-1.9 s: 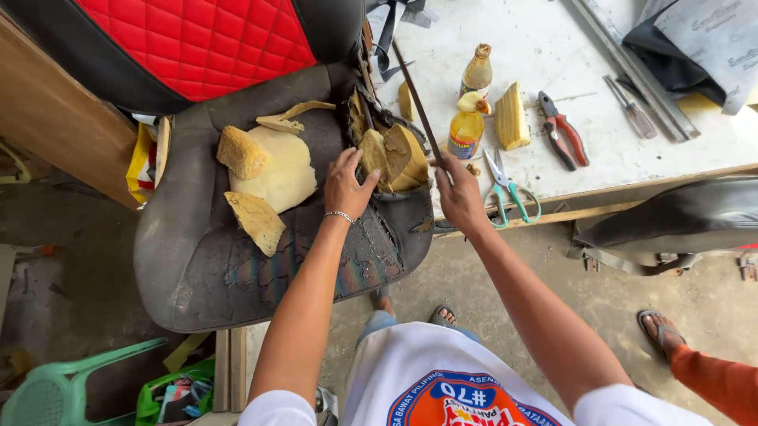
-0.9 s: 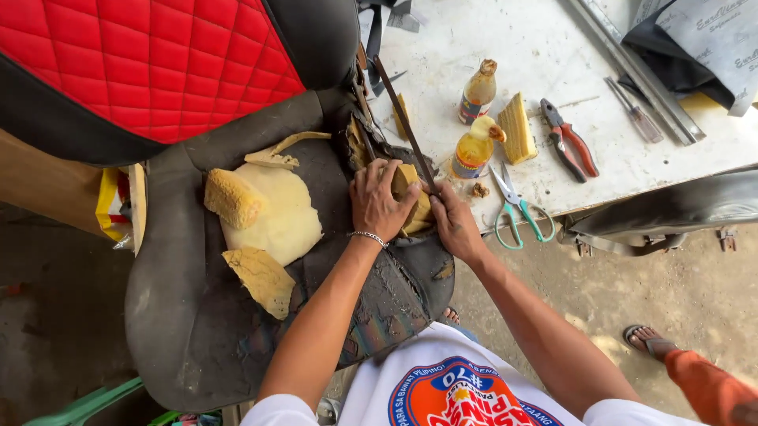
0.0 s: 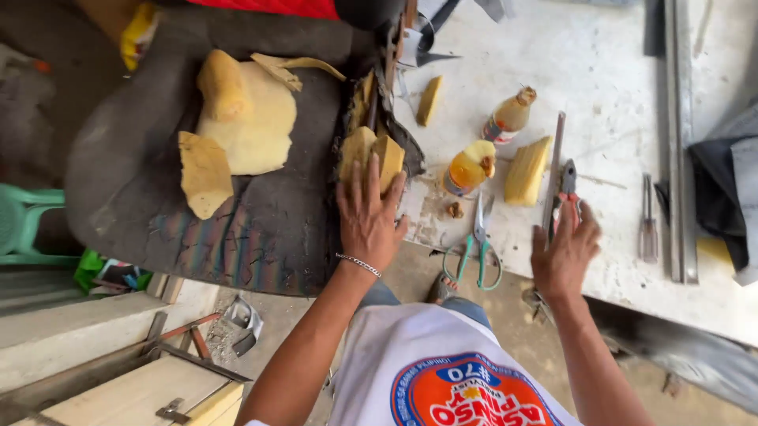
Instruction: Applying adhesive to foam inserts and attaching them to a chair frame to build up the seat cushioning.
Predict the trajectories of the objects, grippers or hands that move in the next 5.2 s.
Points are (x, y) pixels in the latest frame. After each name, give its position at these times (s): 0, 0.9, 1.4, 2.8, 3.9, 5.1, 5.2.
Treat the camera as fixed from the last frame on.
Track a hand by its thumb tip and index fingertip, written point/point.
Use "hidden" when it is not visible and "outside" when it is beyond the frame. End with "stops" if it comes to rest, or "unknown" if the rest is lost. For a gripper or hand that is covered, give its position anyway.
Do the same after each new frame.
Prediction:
long thin metal saw blade: (554, 175) (546, 189) stops
left hand: (401, 220)/(400, 174) (401, 207)/(398, 177) (389, 261)/(341, 218) (360, 166)/(361, 134) (355, 189)/(363, 153) (351, 184)/(352, 151) (342, 179)/(342, 147)
right hand: (539, 229)/(565, 202) (398, 149)/(405, 169) (397, 151)/(403, 166) (382, 158)/(387, 135) (373, 152)/(383, 132) (442, 254)/(443, 227) (480, 253)/(478, 244)

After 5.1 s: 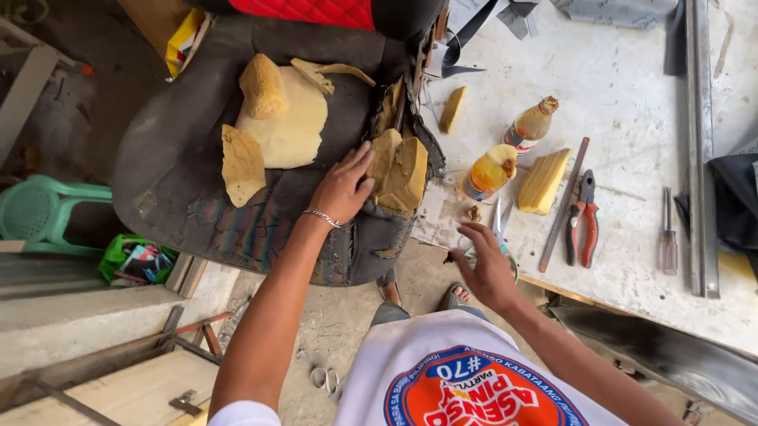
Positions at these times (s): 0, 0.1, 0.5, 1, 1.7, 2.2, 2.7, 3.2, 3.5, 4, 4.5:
thick rough yellow foam block: (263, 86) (263, 86) (263, 86) (263, 86) (322, 55) (404, 94) (401, 53) (403, 110) (402, 111) (396, 93) (392, 81)
left hand: (371, 180)/(374, 150) (364, 174)/(365, 146) (385, 142)/(394, 128) (392, 138)/(403, 129) (314, 47)/(313, 11) (408, 96)/(394, 59) (374, 20)/(359, 38) (371, 101)/(364, 109) (377, 101)/(380, 87) (386, 66)/(397, 56) (372, 119)/(370, 98)
right hand: (456, 251)/(458, 226) (492, 255)/(491, 245) (441, 235)/(447, 225) (394, 164)/(417, 147) (434, 183)/(435, 181) (413, 125)/(419, 122) (413, 58)/(433, 38) (408, 112)/(417, 89) (408, 113)/(419, 94) (378, 112)/(408, 114) (375, 99)/(416, 66)

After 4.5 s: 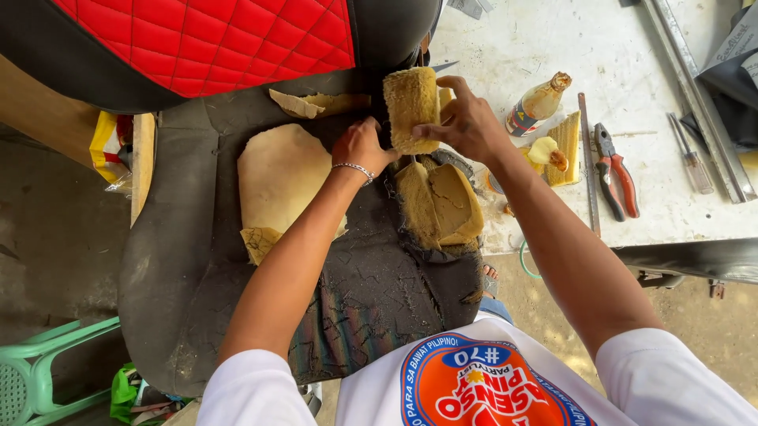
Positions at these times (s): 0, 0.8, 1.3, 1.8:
thick rough yellow foam block: (412, 110) (405, 127) (446, 147) (378, 185)
left hand: (393, 154)/(379, 132) (366, 142)/(376, 126) (451, 171)/(441, 115) (392, 203)/(362, 166)
right hand: (412, 139)/(438, 87) (406, 148)/(429, 113) (515, 151)/(509, 113) (540, 268)/(548, 246)

